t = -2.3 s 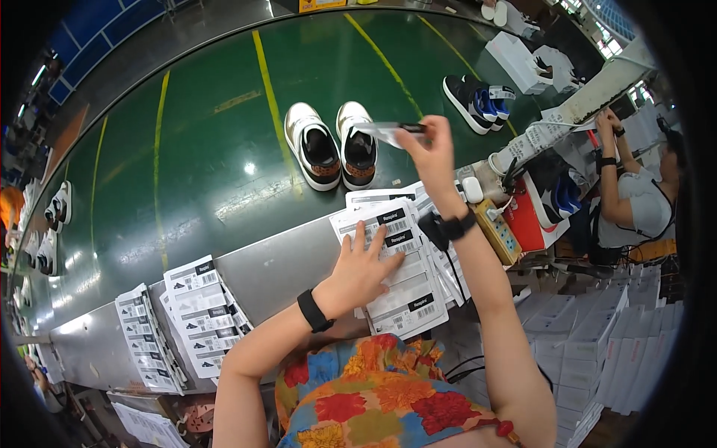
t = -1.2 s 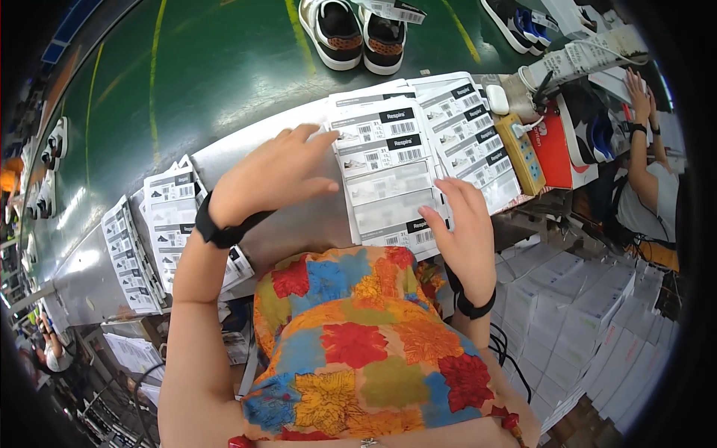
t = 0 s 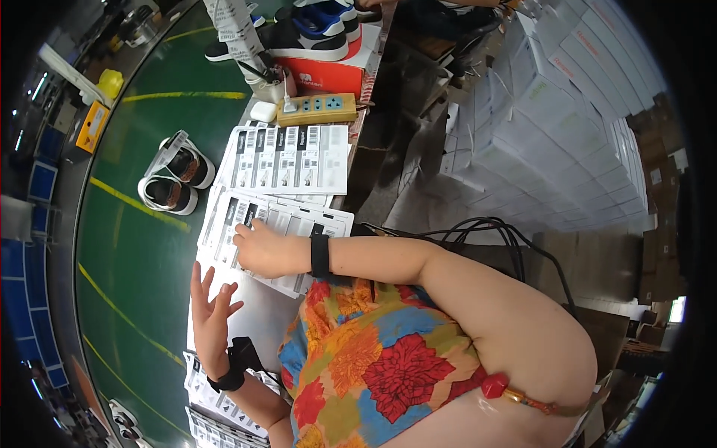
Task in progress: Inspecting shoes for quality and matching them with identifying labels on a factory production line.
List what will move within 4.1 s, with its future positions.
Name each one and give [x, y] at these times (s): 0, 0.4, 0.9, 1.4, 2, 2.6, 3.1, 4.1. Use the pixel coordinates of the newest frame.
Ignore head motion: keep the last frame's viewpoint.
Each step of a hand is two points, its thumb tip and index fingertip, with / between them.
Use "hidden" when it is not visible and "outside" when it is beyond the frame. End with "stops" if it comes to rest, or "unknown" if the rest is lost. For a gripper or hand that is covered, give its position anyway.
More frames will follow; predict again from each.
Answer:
sheet of barcode labels: [264, 246] [249, 255] [256, 242] [250, 247] [250, 241] [240, 248] stops
left hand: [222, 285]/[195, 266] [203, 263]/[207, 260] [213, 251]/[215, 252] [212, 268]/[205, 263] [198, 262]/[216, 246] [221, 231]/[235, 222] [219, 222]/[232, 213] unknown
right hand: [257, 264]/[254, 260] [238, 276]/[235, 269] [287, 287]/[279, 279] [295, 247]/[285, 237] [296, 254]/[285, 244] [294, 247]/[282, 226] [298, 240]/[276, 217] [297, 247]/[272, 222]

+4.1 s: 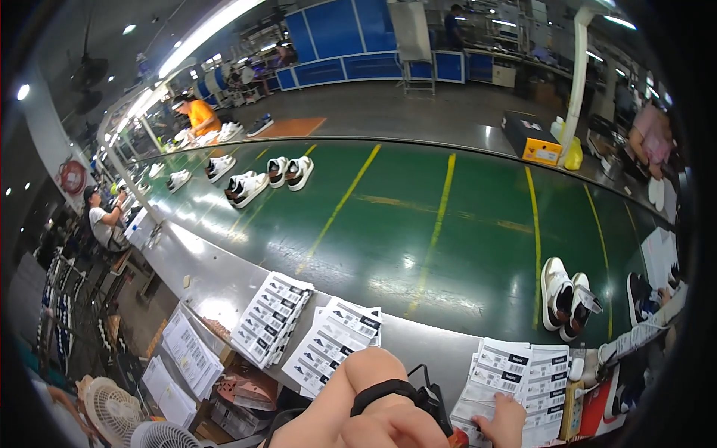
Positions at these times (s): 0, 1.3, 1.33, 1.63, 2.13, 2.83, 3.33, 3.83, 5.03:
right hand: [479, 419]/[499, 397] [465, 418]/[492, 398] [465, 418]/[491, 398] [463, 414]/[489, 394] stops

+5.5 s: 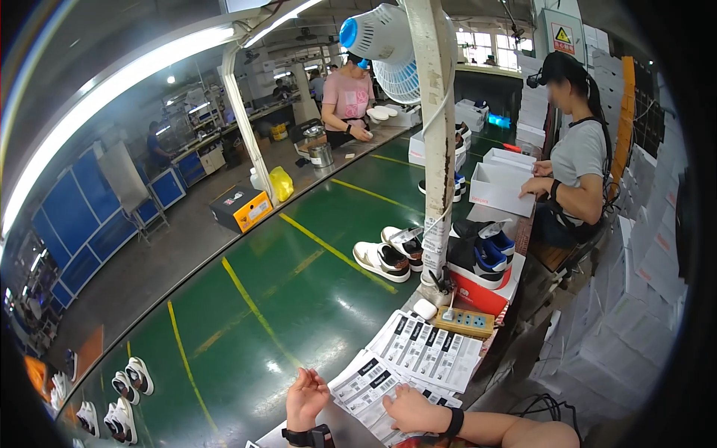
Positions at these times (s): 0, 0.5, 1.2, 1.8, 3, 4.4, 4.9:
right hand: [396, 426]/[392, 400] [398, 424]/[391, 402] [398, 415]/[389, 402] [399, 413]/[388, 404] [397, 421]/[391, 401] [374, 414]/[378, 393] [373, 414]/[375, 391]

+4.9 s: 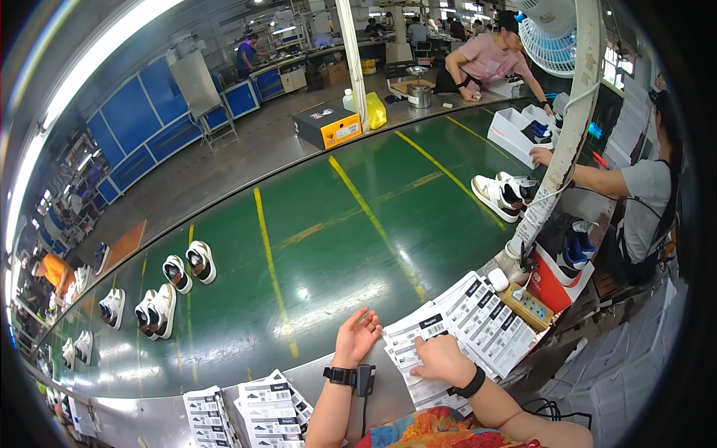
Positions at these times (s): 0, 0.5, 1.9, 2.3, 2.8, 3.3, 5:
white sneaker with leopard heel, right foot: [201, 262] [201, 262] [201, 262] [201, 262] [201, 262] [226, 249] [250, 249]
left hand: [358, 313]/[366, 309] [358, 312]/[366, 308] [359, 312]/[367, 309] [358, 312]/[365, 309] [358, 308]/[364, 307] [223, 247]/[203, 236] [230, 300]/[221, 275]
right hand: [413, 372]/[424, 349] [413, 372]/[424, 350] [412, 371]/[424, 351] [410, 373]/[423, 352] [452, 382]/[453, 354] [449, 383]/[452, 353] [445, 381]/[449, 351]

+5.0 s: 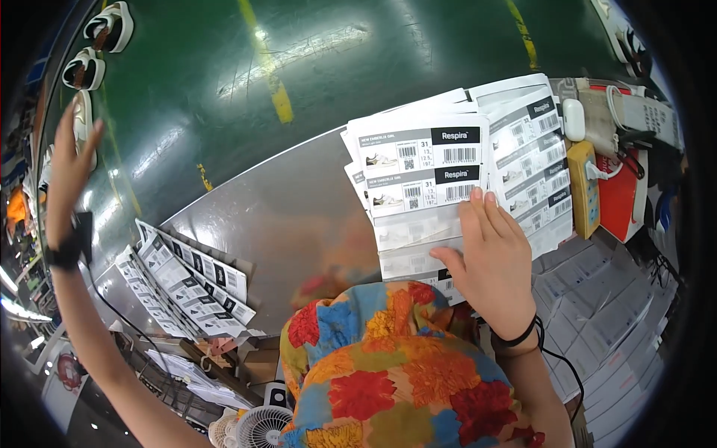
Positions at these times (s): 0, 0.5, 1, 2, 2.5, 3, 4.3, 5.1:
white sneaker with leopard heel, left foot: [83, 72] hidden hidden [302, 245] [315, 308] [309, 301] [228, 40] [309, 1]
white sneaker with leopard heel, right foot: [110, 28] hidden hidden [388, 221] [438, 250] [447, 252] [344, 18] outside
right hand: [442, 253]/[466, 203] [438, 254]/[450, 201] [438, 249]/[453, 200] [390, 294]/[390, 271] [389, 215]/[392, 208] [393, 201]/[401, 187] [382, 75]/[370, 40] [385, 224]/[388, 204]

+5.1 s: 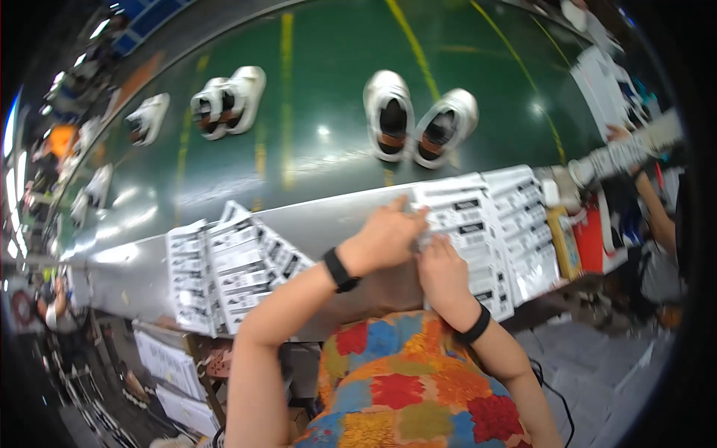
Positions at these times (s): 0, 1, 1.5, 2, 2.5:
black-and-white barcode label: [459, 235] [458, 248] [459, 247] [461, 246] [563, 171]
left hand: [402, 241]/[424, 220] [405, 216]/[423, 204] [390, 220]/[420, 210] [402, 233]/[421, 211] [426, 222]/[430, 192]
right hand: [426, 261]/[429, 247] [424, 238]/[426, 238] [426, 241]/[432, 243] [428, 238]/[434, 239] [561, 160]/[556, 159]

